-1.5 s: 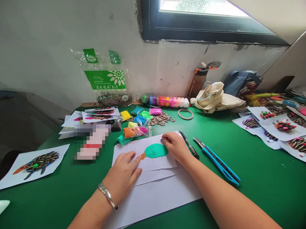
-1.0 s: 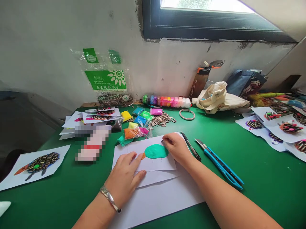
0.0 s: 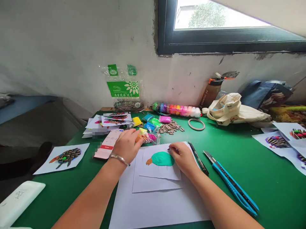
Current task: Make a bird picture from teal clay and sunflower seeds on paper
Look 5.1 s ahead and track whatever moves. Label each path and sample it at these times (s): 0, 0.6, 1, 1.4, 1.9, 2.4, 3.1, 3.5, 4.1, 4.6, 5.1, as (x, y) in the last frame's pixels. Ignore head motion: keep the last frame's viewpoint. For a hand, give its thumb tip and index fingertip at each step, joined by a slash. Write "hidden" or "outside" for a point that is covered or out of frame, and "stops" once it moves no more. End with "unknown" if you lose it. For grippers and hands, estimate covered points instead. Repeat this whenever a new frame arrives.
small bag of black clay: (130, 127) (132, 123) (143, 142) (148, 159) (151, 168) (154, 167) (154, 168) (153, 166) (154, 167) (151, 161) (150, 166)
left hand: (140, 138)/(139, 132) (131, 127)/(131, 118) (145, 142)/(143, 131) (148, 156)/(154, 148) (157, 158)/(160, 159) (158, 162)/(161, 157) (160, 162)/(160, 168) (161, 163)/(159, 172) (160, 161)/(160, 171) (160, 164)/(160, 166) (159, 166)/(159, 166)
right hand: (172, 149)/(169, 150) (172, 149)/(168, 150) (172, 149)/(167, 147) (164, 156)/(158, 148) (164, 158)/(159, 155) (168, 157)/(163, 154) (162, 164)/(158, 156) (162, 162)/(162, 165) (164, 165)/(163, 168) (162, 164)/(160, 161) (161, 166)/(158, 166)

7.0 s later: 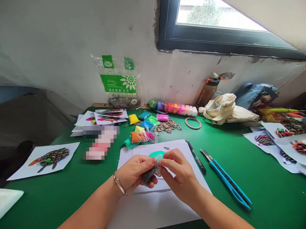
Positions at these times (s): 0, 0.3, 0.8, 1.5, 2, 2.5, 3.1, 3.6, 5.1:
small bag of black clay: (151, 172) (151, 173) (150, 172) (150, 171) (148, 165) (138, 151) (137, 145) (137, 148) (134, 149)
tiny piece of black clay: hidden hidden hidden hidden (166, 152) (161, 154) (164, 157) (160, 157) (158, 160)
left hand: (158, 157)/(161, 172) (159, 158)/(159, 172) (158, 156)/(159, 171) (159, 156)/(160, 170) (154, 152)/(154, 163) (144, 145)/(144, 145) (142, 147)/(139, 139) (144, 150)/(141, 139) (160, 159)/(160, 162)
right hand: (163, 166)/(156, 165) (163, 167)/(157, 166) (163, 167)/(156, 164) (163, 162)/(160, 164) (167, 151)/(167, 159) (164, 156)/(161, 153) (163, 157)/(168, 163) (161, 157)/(159, 158) (162, 162)/(156, 159)

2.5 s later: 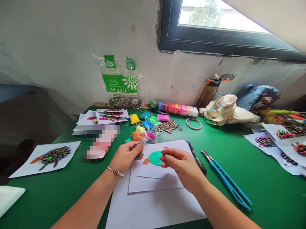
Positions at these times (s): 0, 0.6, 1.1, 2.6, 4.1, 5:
small bag of black clay: (139, 151) (138, 144) (138, 147) (135, 148) stops
tiny piece of black clay: (162, 153) (165, 157) (161, 156) (158, 159) stops
left hand: (145, 144)/(145, 145) (142, 146)/(140, 139) (144, 150)/(142, 139) (161, 159)/(161, 161) (161, 161)/(160, 165) (161, 161)/(160, 166)
right hand: (165, 155)/(162, 153) (164, 156)/(168, 163) (162, 157)/(160, 157) (163, 162)/(157, 159) (162, 164)/(156, 163) (162, 162)/(157, 166)

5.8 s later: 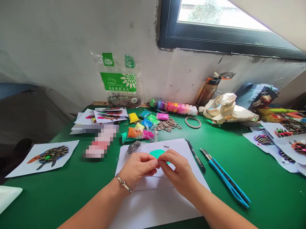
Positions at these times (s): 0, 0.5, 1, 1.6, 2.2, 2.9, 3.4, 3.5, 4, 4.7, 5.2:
tiny piece of black clay: (158, 160) (158, 161) (163, 152) (163, 154) (164, 152) (161, 153) (162, 156) (162, 156) (161, 155) (162, 153) (156, 156)
left hand: (161, 161)/(159, 166) (161, 159)/(159, 165) (157, 155)/(154, 159) (156, 154)/(154, 159) (151, 149)/(151, 154) (149, 147)/(147, 152) (148, 146)/(146, 150) (147, 145)/(145, 149) (149, 147)/(148, 151) (146, 143)/(144, 146) (149, 146)/(148, 149)
right hand: (161, 161)/(159, 166) (161, 162)/(157, 166) (165, 151)/(163, 155) (165, 153)/(165, 154) (164, 152)/(165, 157) (162, 154)/(159, 153) (162, 156)/(164, 161) (161, 156)/(165, 161) (161, 156)/(160, 158) (162, 154)/(162, 156) (159, 157)/(155, 161)

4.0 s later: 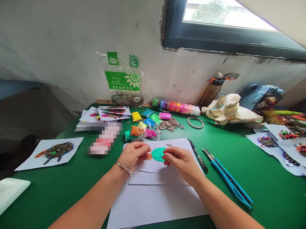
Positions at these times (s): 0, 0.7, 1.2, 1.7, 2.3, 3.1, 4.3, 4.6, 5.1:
tiny piece of black clay: (164, 153) (165, 151) (159, 154) (153, 156) (153, 158) stops
right hand: (164, 154)/(163, 156) (166, 152)/(165, 154) (162, 155)/(158, 159) (158, 156)/(153, 159) (158, 157)/(153, 161) (164, 160)/(153, 161) (165, 161)/(153, 161) (159, 161)/(151, 161) (164, 162)/(153, 162)

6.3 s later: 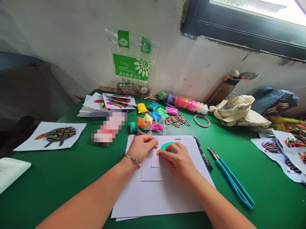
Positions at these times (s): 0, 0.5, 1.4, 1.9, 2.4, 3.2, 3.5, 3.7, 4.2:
left hand: (161, 140)/(158, 142) (160, 140)/(158, 142) (173, 153)/(172, 157) (171, 148)/(169, 151) (167, 141)/(165, 147) (162, 138)/(158, 139) (160, 135)/(158, 142) (167, 144)/(163, 145) (160, 135)/(157, 138)
right hand: (168, 156)/(158, 155) (169, 155)/(159, 154) (171, 154)/(167, 155) (172, 159)/(163, 147) (180, 149)/(174, 144) (180, 148)/(173, 144) (180, 148)/(173, 144) (184, 145)/(179, 141) (182, 146)/(176, 142)

